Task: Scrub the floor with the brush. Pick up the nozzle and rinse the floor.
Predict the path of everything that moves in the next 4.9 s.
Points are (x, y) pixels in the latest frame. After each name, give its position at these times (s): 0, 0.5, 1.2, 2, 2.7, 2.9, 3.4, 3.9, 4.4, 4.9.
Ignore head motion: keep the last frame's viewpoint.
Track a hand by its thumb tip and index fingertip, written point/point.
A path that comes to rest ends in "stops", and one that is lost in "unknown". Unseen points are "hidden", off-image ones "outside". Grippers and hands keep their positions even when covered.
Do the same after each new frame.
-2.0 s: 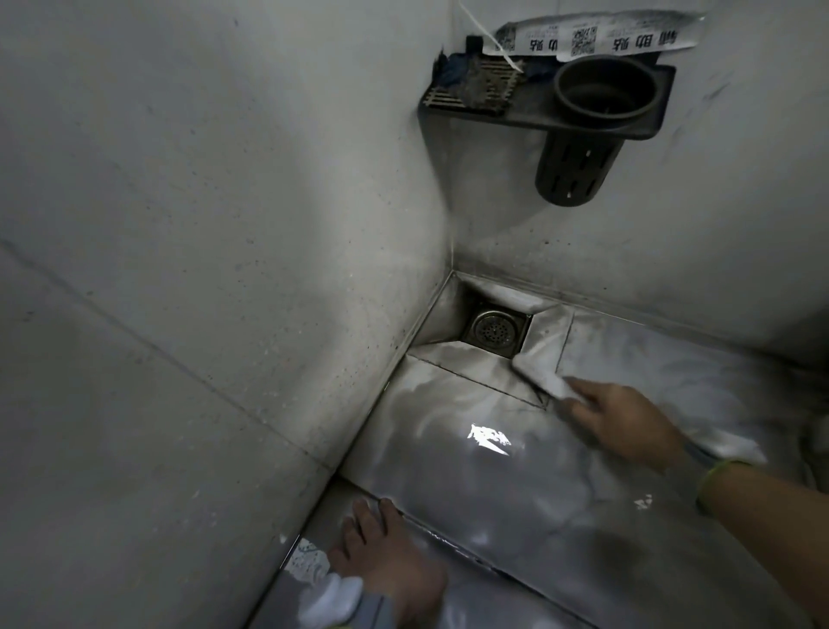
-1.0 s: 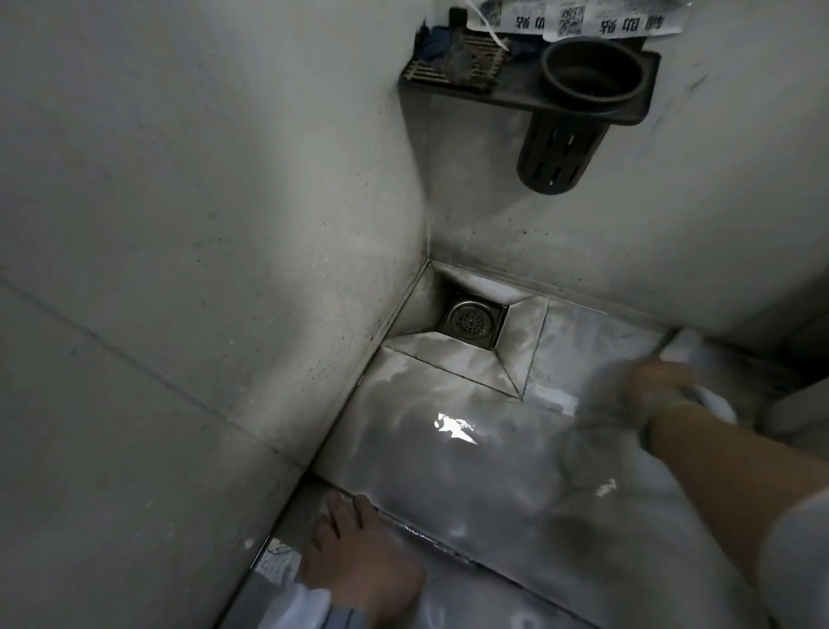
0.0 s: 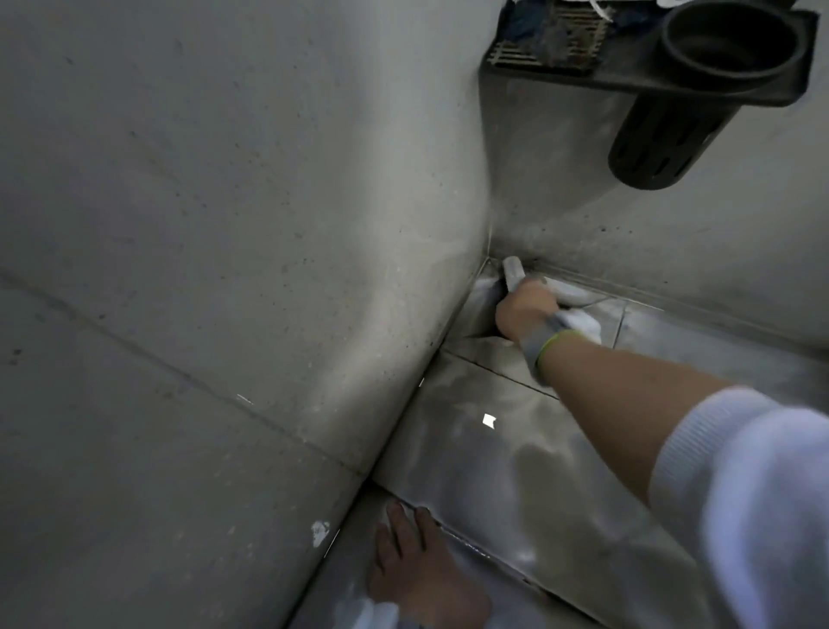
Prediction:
white scrub brush with black bristles: (514, 274) (506, 299) (492, 336) outside hidden hidden hidden hidden hidden hidden
left hand: (461, 570)/(416, 493) (463, 573)/(414, 498) (468, 578)/(414, 503) outside unknown
right hand: (514, 294)/(523, 281) (513, 325)/(519, 316) (499, 359)/(502, 337) outside unknown

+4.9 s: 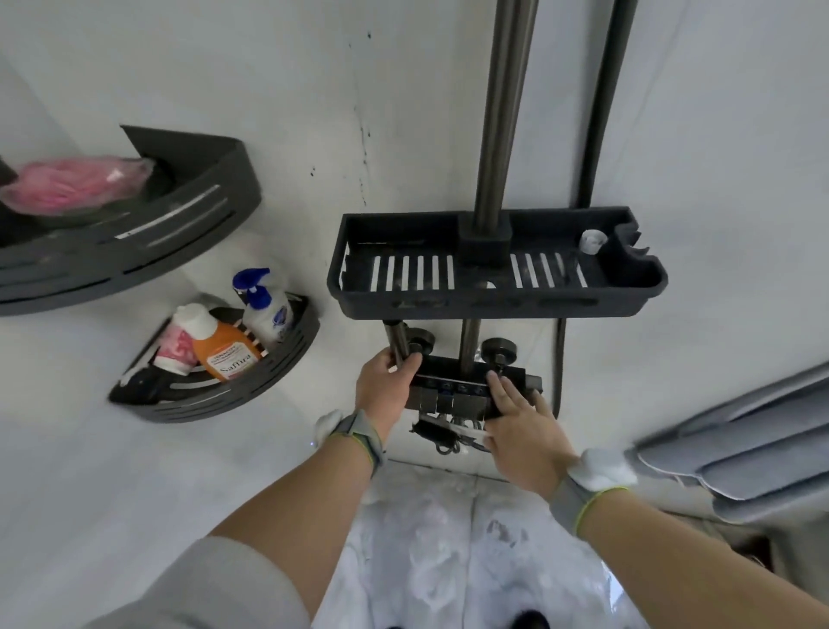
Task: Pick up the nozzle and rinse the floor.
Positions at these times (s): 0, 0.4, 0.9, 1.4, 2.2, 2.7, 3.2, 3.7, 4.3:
white scrub brush with black bristles: (451, 433) (450, 430) (435, 454) (425, 516) (388, 461) (413, 448) (429, 459) (436, 457) (383, 458)
dark metal spray nozzle with coiled hose: (396, 340) (364, 337) (292, 408) (215, 525) outside outside hidden hidden (253, 603)
left hand: (418, 352)/(417, 361) (386, 344)/(388, 355) (316, 405)/(323, 410) (243, 525)/(251, 516) outside outside (372, 603)/(395, 590) (378, 545)/(425, 575) (349, 593)/(343, 576)
right hand: (484, 433)/(488, 439) (484, 433)/(487, 438) (469, 482)/(474, 488) (436, 569)/(441, 592) (403, 486)/(407, 502) (402, 500)/(394, 500) (416, 534)/(391, 522) (422, 527)/(393, 512) (409, 506)/(409, 516)

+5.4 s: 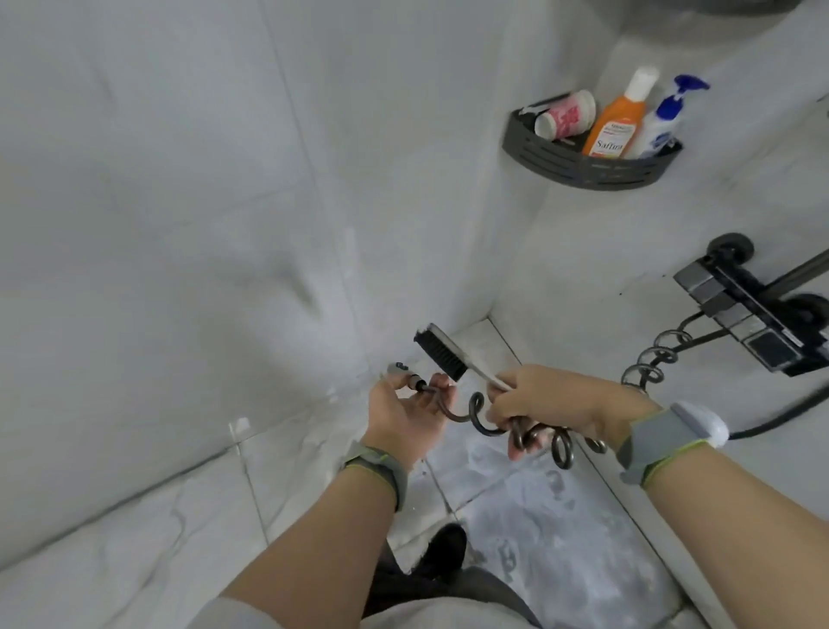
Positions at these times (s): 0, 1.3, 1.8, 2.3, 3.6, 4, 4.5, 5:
white scrub brush with black bristles: (457, 359) (262, 526) outside outside (294, 565) (280, 551) (272, 566) (282, 602)
dark metal spray nozzle with coiled hose: (407, 377) (204, 485) outside outside (237, 468) (263, 449) (251, 488) hidden
left hand: (422, 379)/(424, 379) (210, 465)/(223, 497) outside outside (241, 471)/(242, 484) (265, 447)/(264, 468) (257, 490)/(250, 502) (248, 506)/(247, 509)
right hand: (495, 419)/(506, 414) (258, 585)/(239, 618) outside outside (274, 575)/(275, 571) (263, 560)/(258, 559) (254, 577)/(251, 577) (264, 612)/(260, 613)

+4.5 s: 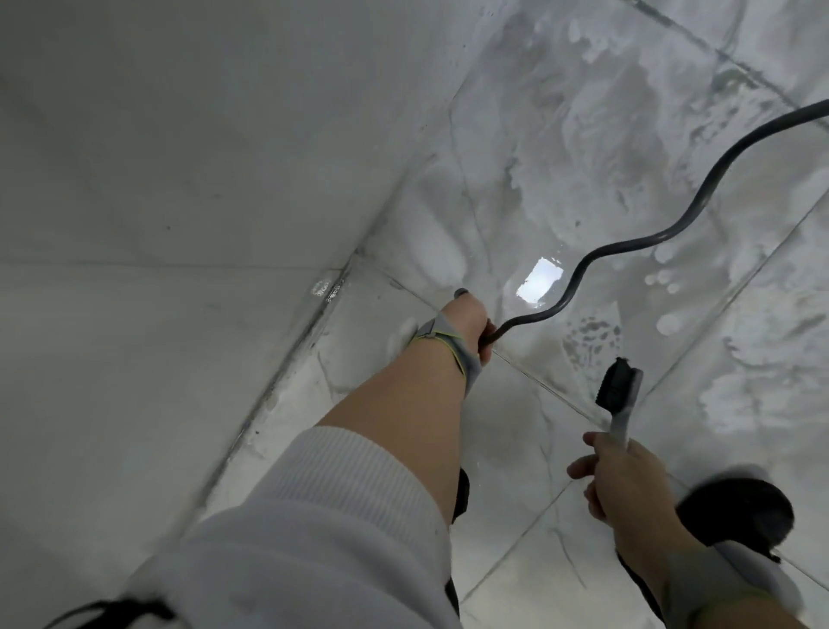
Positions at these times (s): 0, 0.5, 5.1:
white scrub brush with black bristles: (622, 402) (670, 445) (741, 493)
dark metal spray nozzle with coiled hose: (462, 296) hidden (587, 361)
left hand: (471, 294)/(484, 319) (469, 329)/(480, 333) (588, 367)/(600, 395)
right hand: (600, 435)/(585, 436) (652, 474)/(635, 477) (765, 527)/(735, 545)

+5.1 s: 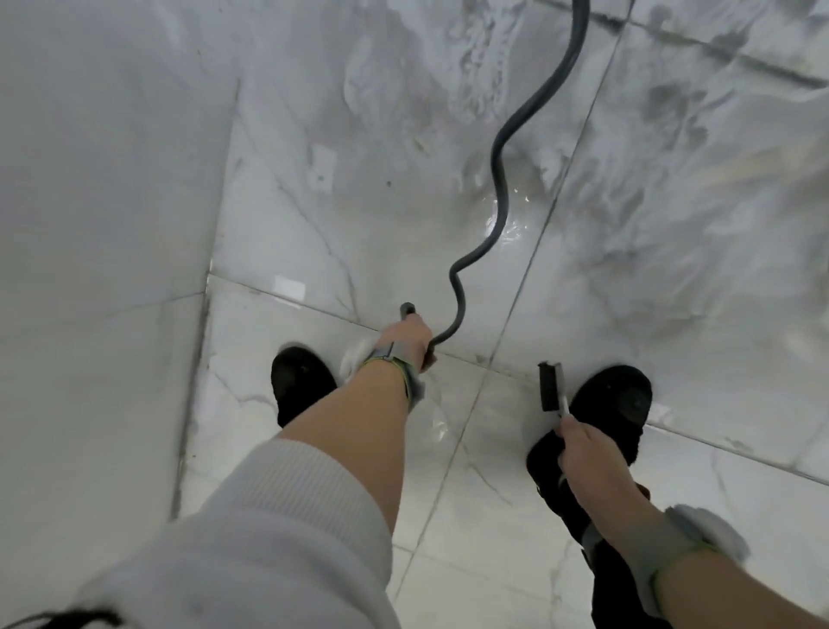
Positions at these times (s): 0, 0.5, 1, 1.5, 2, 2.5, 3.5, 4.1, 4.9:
white scrub brush with black bristles: (554, 394) (589, 373) (451, 313) (521, 153) (470, 276) (476, 249) (452, 254) (469, 252) (374, 255)
dark metal spray nozzle with coiled hose: (409, 314) (537, 297) (387, 273) (390, 239) (448, 332) (447, 340) (433, 328) (433, 323) (394, 320)
left hand: (412, 319)/(428, 342) (540, 308)/(542, 322) (391, 260)/(386, 273) (398, 223)/(392, 241) (447, 305)/(455, 343) (447, 314)/(466, 350) (434, 307)/(450, 343) (432, 305)/(452, 338) (392, 311)/(422, 337)
right hand: (570, 419)/(557, 441) (590, 411)/(588, 427) (465, 338)/(474, 308) (529, 191)/(536, 153) (482, 296)/(489, 302) (495, 280)/(481, 284) (467, 269)/(478, 289) (484, 256)/(508, 274) (380, 258)/(413, 272)

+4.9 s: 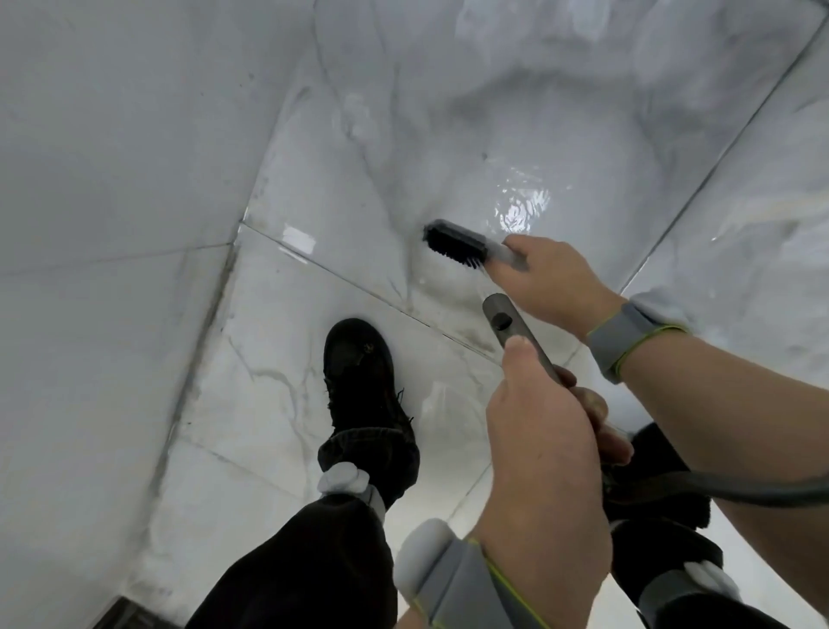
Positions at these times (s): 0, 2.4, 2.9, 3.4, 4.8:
white scrub brush with black bristles: (473, 246) (790, 303) (641, 265) (529, 298) hidden
dark metal spray nozzle with coiled hose: (528, 353) hidden (485, 343) (354, 270) (309, 129)
right hand: (483, 254)/(515, 277) (782, 338)/(766, 364) (624, 302)/(625, 324) (544, 312)/(556, 347) (397, 195)/(384, 192)

